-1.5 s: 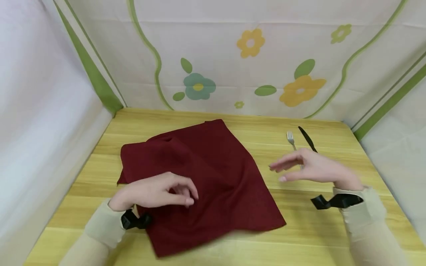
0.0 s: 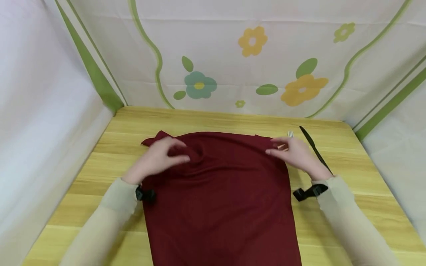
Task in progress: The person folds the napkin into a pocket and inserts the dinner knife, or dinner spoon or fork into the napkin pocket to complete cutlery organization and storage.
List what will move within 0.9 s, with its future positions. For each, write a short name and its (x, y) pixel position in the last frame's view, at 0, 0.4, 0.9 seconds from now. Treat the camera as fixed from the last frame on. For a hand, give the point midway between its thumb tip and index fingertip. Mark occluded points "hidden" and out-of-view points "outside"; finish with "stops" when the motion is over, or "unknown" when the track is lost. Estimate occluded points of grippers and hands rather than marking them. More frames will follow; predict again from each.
dark red cloth napkin: (220, 192) (220, 192) (220, 183)
left hand: (186, 154) (162, 136) (153, 115)
right hand: (269, 147) (270, 135) (281, 119)

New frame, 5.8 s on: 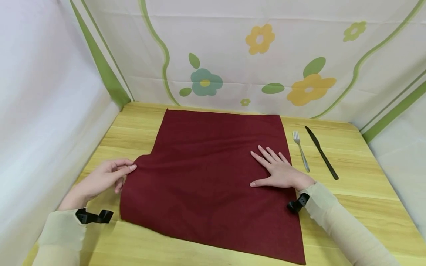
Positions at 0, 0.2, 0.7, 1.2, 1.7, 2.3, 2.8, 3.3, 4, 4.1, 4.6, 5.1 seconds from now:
dark red cloth napkin: (217, 177) (217, 177) (216, 178) (218, 178) (220, 178) (223, 180) (225, 179) (227, 178) (230, 177) (229, 178) stops
left hand: (134, 172) (135, 191) (130, 194) (155, 162) (182, 172) (190, 166) (201, 145) unknown

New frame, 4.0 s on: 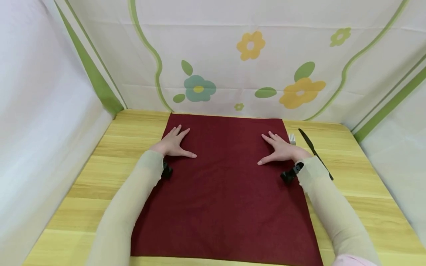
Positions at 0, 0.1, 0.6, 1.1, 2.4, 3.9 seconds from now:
dark red cloth napkin: (226, 182) (226, 184) (224, 185) (225, 186) (224, 181) (225, 156)
left hand: (190, 142) (190, 144) (184, 134) (173, 119) (167, 112) (163, 114)
right hand: (262, 149) (262, 150) (268, 139) (281, 120) (284, 116) (296, 122)

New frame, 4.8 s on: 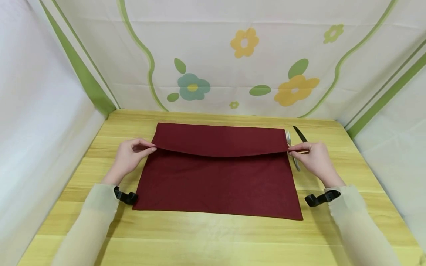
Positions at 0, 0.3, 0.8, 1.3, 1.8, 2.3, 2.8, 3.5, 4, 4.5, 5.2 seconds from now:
dark red cloth napkin: (220, 164) (220, 166) (219, 168) (219, 171) (219, 174) (219, 175) (219, 176) (215, 172) (206, 162) (206, 164) (205, 167)
left hand: (152, 148) (148, 155) (144, 167) (137, 179) (130, 188) (140, 203) (139, 207) (138, 205) (129, 191) (133, 198) (136, 165)
right hand: (291, 152) (293, 160) (296, 172) (302, 188) (306, 200) (298, 213) (300, 215) (289, 213) (279, 196) (280, 201) (280, 177)

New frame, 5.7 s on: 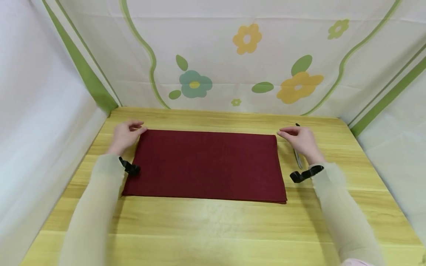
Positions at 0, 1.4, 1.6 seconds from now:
left hand: (143, 125) (144, 124) (155, 119)

